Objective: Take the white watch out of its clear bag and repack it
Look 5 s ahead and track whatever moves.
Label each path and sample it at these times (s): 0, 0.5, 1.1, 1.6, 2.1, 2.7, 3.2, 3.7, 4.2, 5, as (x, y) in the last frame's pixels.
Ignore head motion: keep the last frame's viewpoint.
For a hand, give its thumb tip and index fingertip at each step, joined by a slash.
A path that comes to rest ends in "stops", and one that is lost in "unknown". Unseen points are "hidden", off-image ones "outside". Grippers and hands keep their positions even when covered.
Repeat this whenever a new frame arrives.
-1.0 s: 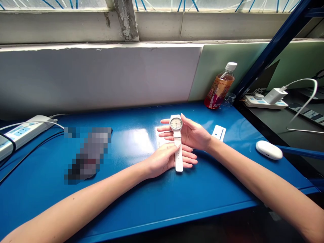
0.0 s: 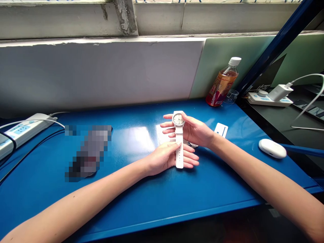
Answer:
left hand: (184, 141)/(195, 152) (185, 143)/(195, 152) (185, 142)/(195, 150) (185, 142)/(195, 150) (184, 142)/(195, 150) (187, 142)/(195, 150) (185, 140)/(197, 152) (189, 149)/(197, 149) (188, 149)/(197, 149) (186, 148)/(197, 148)
right hand: (180, 114)/(165, 117) (183, 110)/(163, 120) (183, 111)/(164, 120) (185, 109)/(164, 123) (183, 115)/(163, 122) (185, 109)/(173, 117) (178, 121)/(167, 120) (177, 122)/(167, 117) (190, 102)/(166, 120) (194, 101)/(167, 120)

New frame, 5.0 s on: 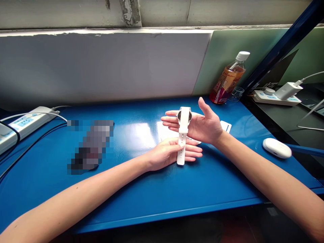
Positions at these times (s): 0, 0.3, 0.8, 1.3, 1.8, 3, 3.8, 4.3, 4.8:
white wristwatch: (183, 128) (183, 128) (184, 129) (192, 129) (195, 123) (179, 120) (184, 124) (193, 124) (187, 130)
clear plastic bag with label: (169, 133) (169, 133) (169, 133) (169, 133) (169, 133) (169, 133) (178, 135) (178, 131) (179, 132)
left hand: (189, 144)/(200, 145) (189, 145)/(199, 146) (189, 145)/(200, 146) (185, 139)/(196, 154) (191, 136)/(196, 135) (170, 128)/(176, 116) (180, 146)/(178, 129) (175, 141)/(176, 126) (175, 141)/(180, 129)
right hand: (198, 96)/(169, 115) (196, 97)/(169, 116) (188, 109)/(167, 115) (196, 110)/(189, 114) (203, 104)/(195, 112) (188, 110)/(179, 111) (190, 117)/(186, 119) (201, 119)/(198, 121) (192, 127)/(191, 125)

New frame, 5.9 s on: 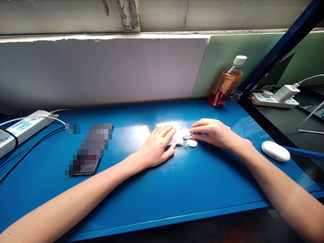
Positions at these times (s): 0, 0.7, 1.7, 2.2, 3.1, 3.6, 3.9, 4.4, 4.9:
white wristwatch: (184, 134) (179, 135) (178, 136) (177, 137) (177, 137) (183, 140) (180, 134) (186, 131) (181, 139)
clear plastic bag with label: (178, 137) (178, 137) (177, 137) (177, 138) (176, 137) (183, 141) (180, 136) (184, 132) (181, 140)
left hand: (174, 146)/(178, 132) (174, 145)/(179, 132) (176, 149)/(177, 131) (177, 150)/(176, 133) (176, 147)/(177, 133) (178, 149)/(185, 133) (174, 150)/(179, 125) (175, 151)/(179, 126) (180, 158)/(180, 128)
right hand: (192, 136)/(189, 134) (190, 141)/(184, 140) (185, 143)/(180, 139) (185, 145)/(176, 137) (178, 150)/(174, 132) (189, 134)/(180, 132) (191, 134)/(188, 134) (193, 122)/(191, 122) (185, 127)/(183, 126)

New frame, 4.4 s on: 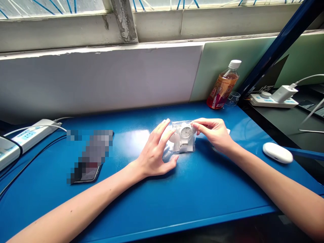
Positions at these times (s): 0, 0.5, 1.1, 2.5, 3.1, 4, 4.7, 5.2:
white wristwatch: (185, 135) (180, 143) (178, 143) stops
clear plastic bag with label: (182, 137) (181, 145) (178, 144) (177, 142) stops
left hand: (175, 155)/(178, 131) (180, 162)/(179, 133) (181, 161)/(176, 133) (177, 161)/(174, 132) (179, 161)/(170, 130) (178, 160)/(171, 130) (174, 153)/(171, 130) (176, 154)/(170, 132)
right hand: (191, 126)/(190, 126) (184, 131)/(182, 130) (185, 156)/(178, 130) (186, 157)/(179, 128) (190, 158)/(183, 125) (190, 158)/(183, 126) (189, 146)/(182, 128) (190, 142)/(185, 127)

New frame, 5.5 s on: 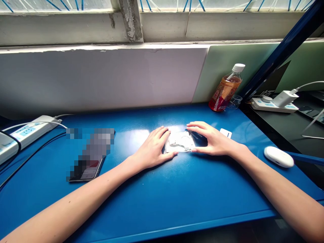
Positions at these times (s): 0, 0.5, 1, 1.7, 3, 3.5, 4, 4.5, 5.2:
left hand: (177, 154)/(172, 133) (178, 155)/(172, 132) (178, 155)/(171, 133) (176, 154)/(172, 131) (174, 149)/(170, 123) (174, 148)/(171, 132) stops
right hand: (193, 152)/(185, 129) (193, 153)/(185, 130) (192, 152)/(185, 130) (192, 154)/(186, 131) (191, 134)/(189, 126) (189, 149)/(183, 129) (188, 149)/(184, 129) (187, 141)/(180, 132) (189, 135)/(181, 136)

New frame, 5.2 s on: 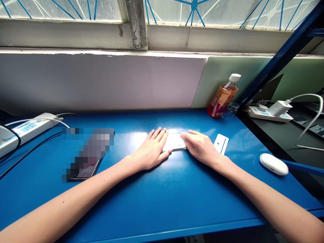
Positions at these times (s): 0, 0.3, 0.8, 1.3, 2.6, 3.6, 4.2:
right hand: (187, 139)/(179, 139) (189, 139)/(181, 138) (191, 139)/(185, 138) (187, 142)/(184, 139) (188, 143)/(187, 140) (191, 146)/(186, 135) (189, 143)/(184, 138)

